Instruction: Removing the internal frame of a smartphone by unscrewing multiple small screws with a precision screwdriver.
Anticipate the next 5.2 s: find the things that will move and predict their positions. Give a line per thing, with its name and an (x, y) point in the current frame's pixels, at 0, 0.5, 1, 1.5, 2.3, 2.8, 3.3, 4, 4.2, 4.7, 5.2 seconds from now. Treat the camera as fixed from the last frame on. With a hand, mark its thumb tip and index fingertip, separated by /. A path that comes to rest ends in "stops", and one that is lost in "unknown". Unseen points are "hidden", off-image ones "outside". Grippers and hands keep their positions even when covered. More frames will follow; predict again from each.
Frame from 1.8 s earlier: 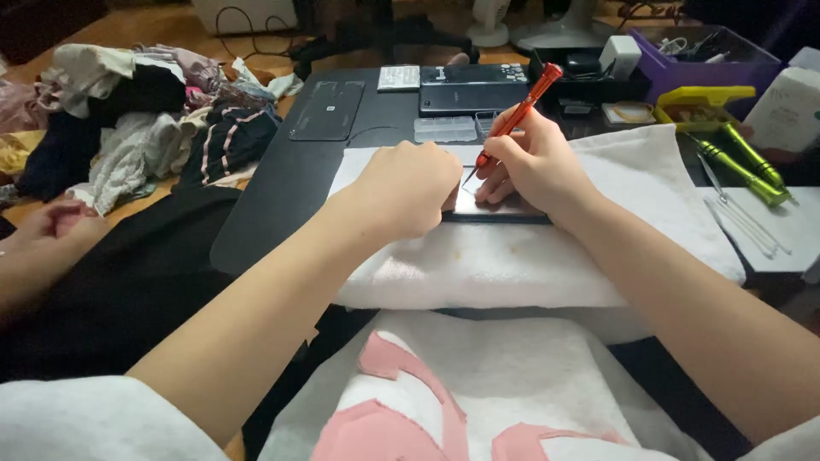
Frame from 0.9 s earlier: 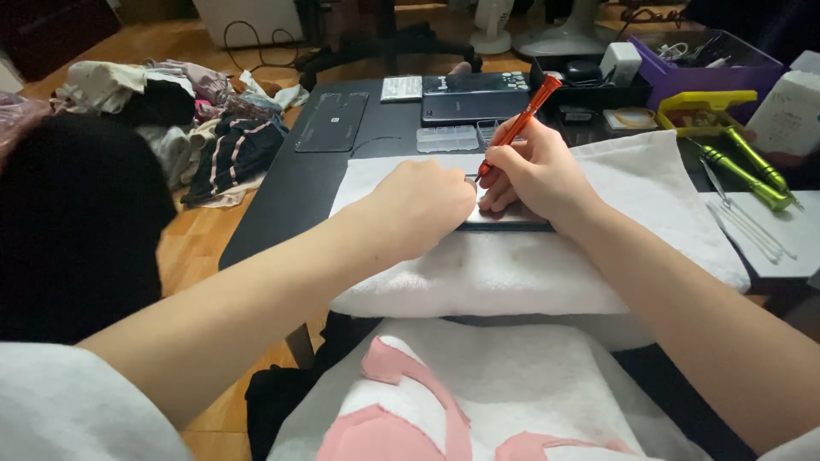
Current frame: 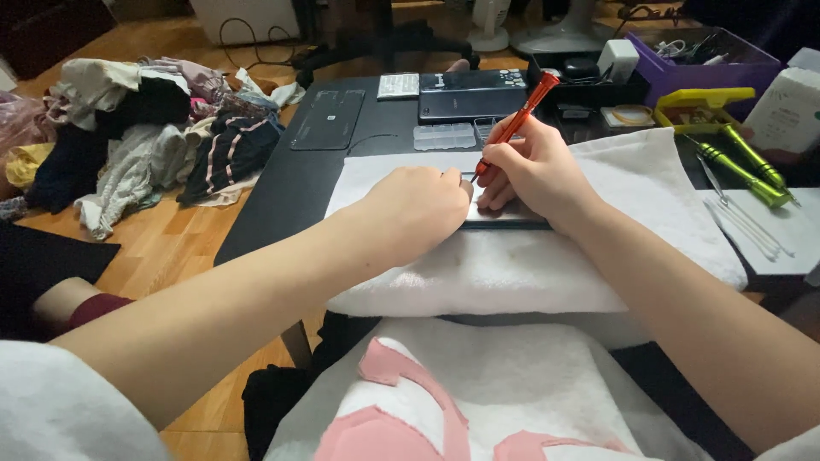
red precision screwdriver: (514, 124) (513, 125) (511, 126) (503, 131) (490, 145) (461, 131) (458, 135) (464, 129) (464, 134) (425, 206) (398, 153)
left hand: (436, 204)/(445, 204) (441, 209)/(439, 211) (444, 211)/(450, 215) (411, 224)/(441, 219) (434, 215)/(446, 194) (432, 220)/(450, 209) (447, 206)/(446, 198) (451, 217)/(454, 208) (440, 219)/(445, 202) (443, 220)/(460, 191) (444, 189)/(460, 182)
right hand: (487, 153)/(480, 144) (489, 151)/(483, 143) (488, 149)/(483, 142) (473, 154)/(481, 156) (459, 166)/(474, 162) (455, 177)/(461, 165) (429, 191)/(437, 162) (448, 170)/(441, 163) (457, 174)/(441, 146) (462, 200)/(440, 193) (445, 209)/(434, 183)

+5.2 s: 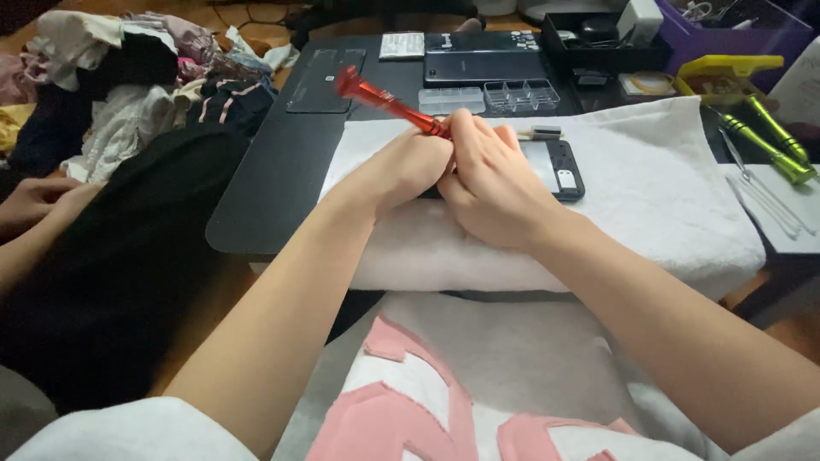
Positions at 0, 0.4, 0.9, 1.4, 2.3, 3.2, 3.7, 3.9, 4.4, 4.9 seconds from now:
red precision screwdriver: (404, 111) (537, 57) (524, 89) (519, 88) (500, 89) (500, 106) (507, 93) (506, 92) (513, 103) (509, 101)
left hand: (452, 153)/(468, 147) (428, 174)/(458, 143) (435, 184)/(436, 125) (432, 179)/(436, 124) (439, 178)/(447, 144) (435, 179)/(443, 154) (436, 180)/(445, 163) stops
right hand: (452, 175)/(442, 146) (521, 77)/(497, 142) (471, 130)/(478, 105) (468, 127)/(487, 131) (454, 137)/(463, 126) (450, 141)/(454, 149) (465, 120)/(471, 100) (462, 121)/(473, 110) (467, 121)/(483, 127) (460, 119)/(474, 121)

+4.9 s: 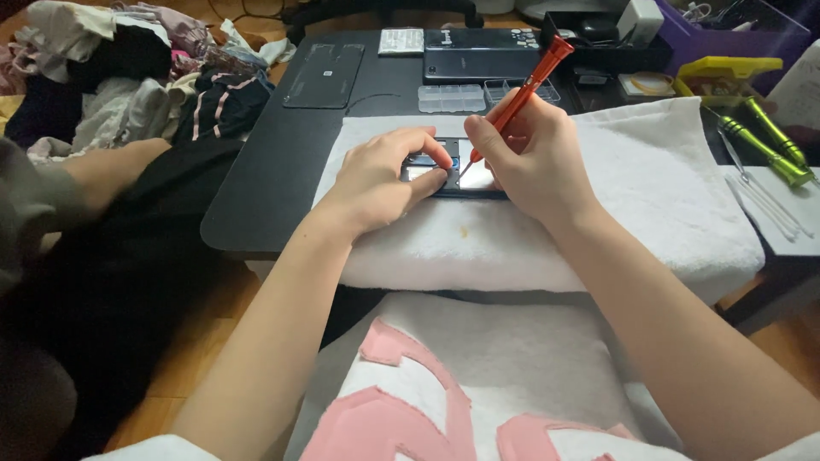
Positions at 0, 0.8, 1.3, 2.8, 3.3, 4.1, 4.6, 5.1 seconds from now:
red precision screwdriver: (515, 104) (519, 101) (511, 95) (460, 87) (473, 77) (464, 85) (507, 51) (523, 113)
left hand: (442, 181)/(449, 169) (440, 184)/(446, 172) (441, 182)/(447, 174) (470, 175)/(476, 159) (470, 174)/(467, 145) (474, 172)/(458, 134) (470, 183)/(466, 157) (469, 181)/(470, 181)
right hand: (465, 120)/(479, 123) (470, 119)/(486, 131) (472, 127)/(476, 127) (437, 136)/(470, 116) (474, 127)/(459, 87) (463, 149)/(453, 105) (492, 112)/(484, 83) (547, 134)/(536, 115)

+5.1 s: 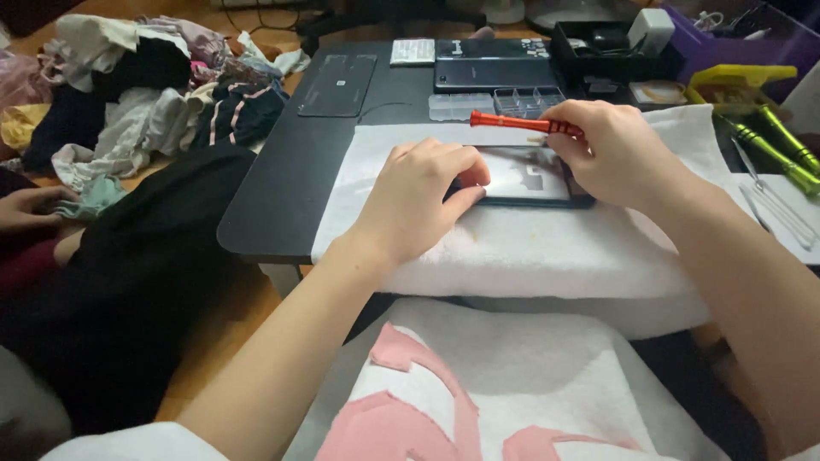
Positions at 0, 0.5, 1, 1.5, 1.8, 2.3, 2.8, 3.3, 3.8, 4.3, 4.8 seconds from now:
red precision screwdriver: (532, 124) (515, 143) stops
small silver cylindrical motor: (566, 139) (566, 139) (564, 138) (501, 159) (477, 191) (470, 190) (468, 187) (470, 188) (470, 182) (469, 190) (469, 188)
left hand: (477, 189)/(478, 189) (482, 189)/(466, 210) (443, 196)/(463, 171) (443, 197)/(457, 166) (443, 195)/(456, 165) (446, 193)/(454, 175) (450, 185)/(445, 184) (441, 186)/(445, 188) (442, 182)/(442, 180) (442, 189)/(442, 197) (441, 188)/(445, 188)
right hand: (556, 143)/(544, 124) (603, 126)/(580, 110) (589, 138)/(586, 132) (528, 169)/(528, 166) (507, 190)/(507, 192) (500, 188)/(492, 184) (491, 189)/(489, 183) (500, 190)/(494, 184) (495, 185)/(495, 179) (498, 192)/(497, 189) (497, 191)/(496, 185)

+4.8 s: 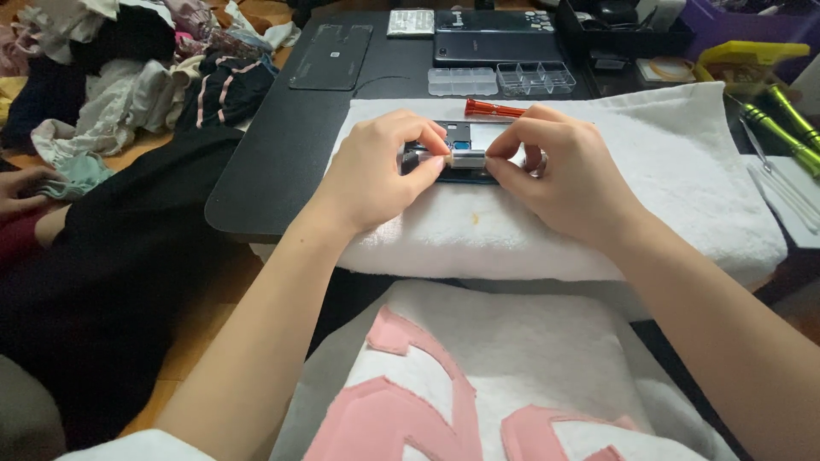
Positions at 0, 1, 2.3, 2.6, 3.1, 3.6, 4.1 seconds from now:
small silver cylindrical motor: (468, 159) (469, 155) (471, 150) (470, 152) (476, 144) (514, 127) (514, 125)
left hand: (437, 163)/(442, 163) (435, 158)/(441, 161) (442, 156)/(442, 156) (439, 157)/(442, 157) (443, 154)/(445, 147) (456, 178)/(463, 164) (450, 179)/(458, 169)
right hand: (496, 167)/(495, 161) (497, 161)/(495, 156) (498, 160)/(500, 157) (498, 163)/(499, 159) (500, 151)/(505, 151) (537, 134)/(538, 125) (534, 129)/(542, 125)

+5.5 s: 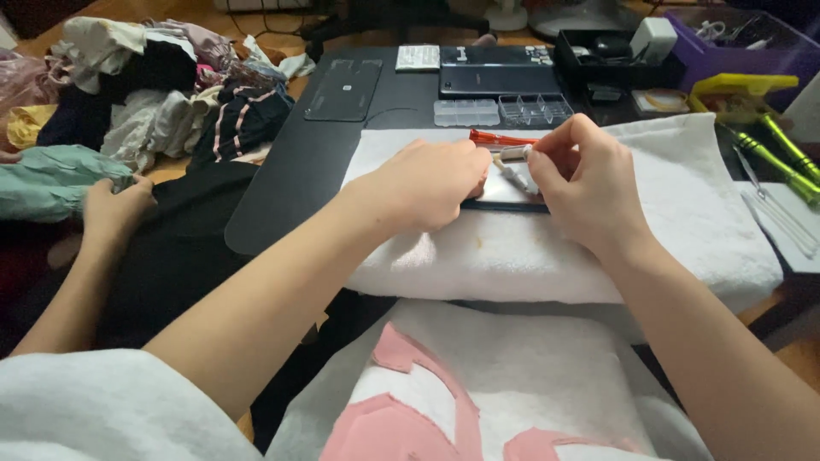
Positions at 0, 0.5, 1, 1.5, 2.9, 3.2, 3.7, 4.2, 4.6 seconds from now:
red precision screwdriver: (523, 142) (523, 142) (523, 142) (523, 142) (518, 143) (522, 133) (507, 69) (490, 76) (491, 77)
small silver cylindrical motor: (514, 154) (515, 151) (522, 151) (539, 145) hidden hidden (623, 152) stops
left hand: (464, 186)/(467, 191) (474, 182)/(472, 183) (460, 170)/(474, 180) (462, 131)/(475, 136) (500, 109)/(512, 106) (496, 76)/(514, 72) (398, 140)/(428, 129) (391, 144)/(426, 143) (393, 147)/(424, 145)
right hand: (535, 162)/(537, 155) (536, 158)/(538, 150) (545, 152)/(545, 144) (557, 136)/(557, 125) (553, 147)/(537, 134) (552, 138)/(530, 134) (490, 89)/(495, 84) (475, 111)/(477, 102) (479, 118)/(473, 76)

